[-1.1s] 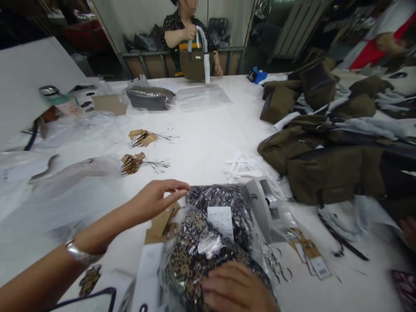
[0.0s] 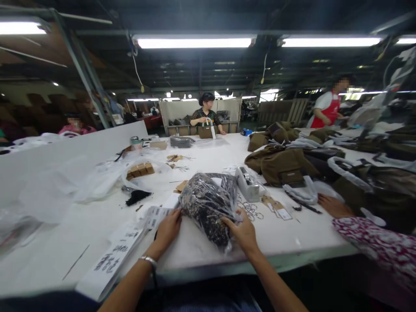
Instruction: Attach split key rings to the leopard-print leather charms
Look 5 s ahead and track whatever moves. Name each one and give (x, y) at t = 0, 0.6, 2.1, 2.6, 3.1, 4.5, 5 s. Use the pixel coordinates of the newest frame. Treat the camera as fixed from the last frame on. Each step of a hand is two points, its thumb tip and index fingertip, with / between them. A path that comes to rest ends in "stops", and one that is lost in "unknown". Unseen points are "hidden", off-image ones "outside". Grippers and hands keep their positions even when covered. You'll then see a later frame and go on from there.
clear plastic bag of leopard-print charms: (208, 208) (208, 218) (201, 200) hidden hidden (193, 199) (193, 195)
left hand: (180, 218)/(184, 210) (181, 207)/(185, 204) (222, 221)/(223, 222) (183, 159)/(185, 160) (199, 167)/(201, 169) (199, 217)/(196, 217) (203, 208)/(198, 217)
right hand: (226, 217)/(235, 212) (233, 225)/(233, 219) (230, 221)/(232, 225) unknown

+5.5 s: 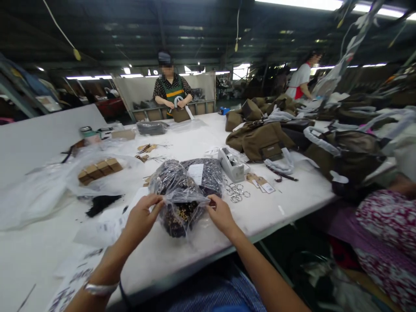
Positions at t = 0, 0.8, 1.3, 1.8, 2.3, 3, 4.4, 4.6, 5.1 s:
clear plastic bag of leopard-print charms: (177, 196) (173, 186) (174, 190) (172, 190) (174, 191) (176, 198) stops
silver split key ring: hidden hidden hidden (230, 210) (213, 214) (229, 181) (239, 236) (235, 242) (228, 250)
leopard-print leather charm: hidden hidden hidden hidden hidden (209, 212) (225, 252) (227, 265) (222, 273)
bunch of leopard-print leather charms: hidden hidden hidden hidden hidden hidden (210, 256) (207, 247) (207, 247)
left hand: (163, 203)/(164, 200) (179, 212)/(182, 206) (176, 233)/(185, 225) (194, 211)/(193, 205) (194, 220)/(195, 216) (207, 208)/(208, 212) (225, 238)/(226, 235) (229, 248)/(231, 244) (227, 254)/(231, 259)
right hand: (208, 206)/(205, 201) (197, 220)/(192, 213) (235, 197)/(233, 199) (234, 212)/(235, 212) (216, 210)/(211, 211) (230, 179)/(228, 182) (244, 228)/(239, 227) (239, 238)/(234, 236) (239, 243)/(231, 241)

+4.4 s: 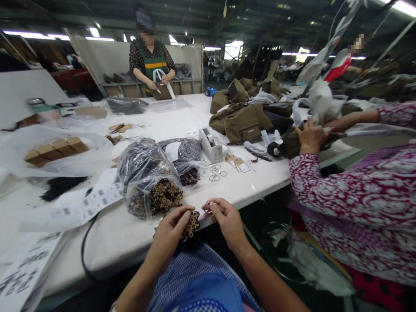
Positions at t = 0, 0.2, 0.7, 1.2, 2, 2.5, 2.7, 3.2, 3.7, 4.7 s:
silver split key ring: (207, 210) (202, 216) (194, 223) (196, 226) (199, 226) (194, 236) (189, 236) (200, 220) (195, 222) (196, 222)
leopard-print leather charm: (191, 224) (192, 236) (186, 243) (186, 246) (194, 236) (184, 237) (189, 225) (196, 216) (192, 214) (190, 238)
bunch of leopard-print leather charms: (166, 228) (170, 217) stops
left hand: (191, 212)/(195, 210) (195, 221)/(199, 218) (192, 226)/(197, 231) (192, 228)/(196, 232) (195, 234)/(199, 231) (187, 222)/(188, 217) (185, 221)/(189, 214) (193, 233)/(188, 229) (180, 224)/(181, 224) (188, 228)/(191, 226)
right hand: (211, 202)/(208, 203) (206, 212)/(202, 210) (205, 216)/(199, 215) (203, 221)/(198, 223) (203, 222)/(197, 225) (198, 232)/(195, 235) (193, 234)/(189, 236) (203, 218)/(201, 216) (200, 220)/(196, 223) (198, 216)/(196, 219)

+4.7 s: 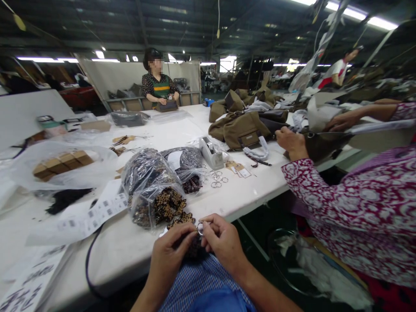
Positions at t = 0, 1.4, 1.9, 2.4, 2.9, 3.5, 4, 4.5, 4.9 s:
silver split key ring: (201, 229) (219, 212) (208, 219) (204, 241) (213, 235) (216, 221) (210, 227) (212, 228) (212, 235)
leopard-print leather charm: (195, 245) (211, 218) (211, 235) (211, 256) (208, 252) (204, 247) (202, 248) hidden hidden
dark brown braided cord: hidden (200, 177) (214, 199) (219, 218) (208, 218) (205, 238) (204, 240) (210, 249) (209, 233)
left hand: (193, 234)/(196, 232) (195, 189)/(197, 188) (204, 208)/(206, 203) (205, 208)/(208, 206) (207, 207)/(210, 208) (206, 230)/(210, 230) (203, 230)/(205, 229) (204, 236)/(209, 232) (204, 238)/(207, 235)
right hand: (203, 222)/(200, 225) (222, 209)/(216, 210) (208, 216)/(200, 211) (204, 236)/(200, 243) (216, 231)/(211, 216) (218, 217)/(215, 217) (212, 221)/(210, 223) (213, 222)/(210, 226) (212, 228)/(210, 231)

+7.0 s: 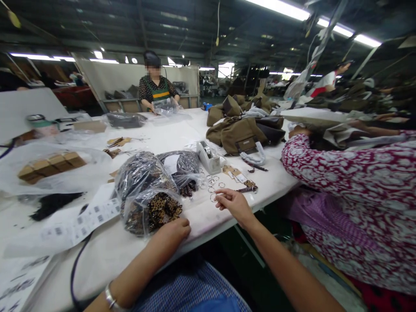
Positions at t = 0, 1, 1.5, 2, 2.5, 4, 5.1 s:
silver split key ring: (214, 198) (203, 218) (199, 222) (201, 224) (207, 218) (202, 246) (219, 214)
leopard-print leather charm: hidden (196, 224) (197, 229) (199, 229) (192, 234) (204, 254) (217, 219)
left hand: (183, 233)/(187, 242) (194, 211)/(195, 208) (195, 226)/(196, 219) (194, 226)/(196, 226) (191, 232)/(194, 234) (199, 247)/(196, 251) (189, 201)/(198, 200)
right hand: (216, 196)/(215, 194) (202, 223)/(203, 222) (202, 230)/(199, 231) (203, 230)/(201, 232) (210, 221)/(204, 221) (203, 243)/(194, 253) (221, 210)/(216, 205)

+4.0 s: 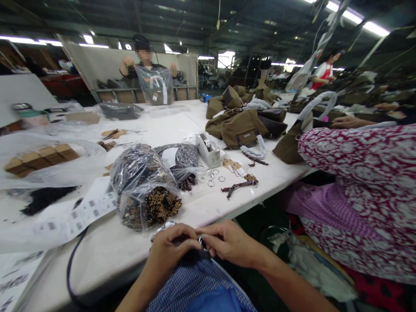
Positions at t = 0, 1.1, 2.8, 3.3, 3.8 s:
silver split key ring: (202, 241) (220, 208) (215, 228) (233, 193) (247, 166)
leopard-print leather charm: (205, 249) (218, 214) (212, 243) (230, 203) (243, 173)
dark brown braided cord: hidden (195, 192) (207, 246) (222, 209) (233, 181)
left hand: (200, 242)/(196, 245) (188, 195)/(198, 193) (209, 229)/(212, 228) unknown
right hand: (203, 238)/(194, 248) (222, 204)/(216, 199) (217, 218)/(216, 225) unknown

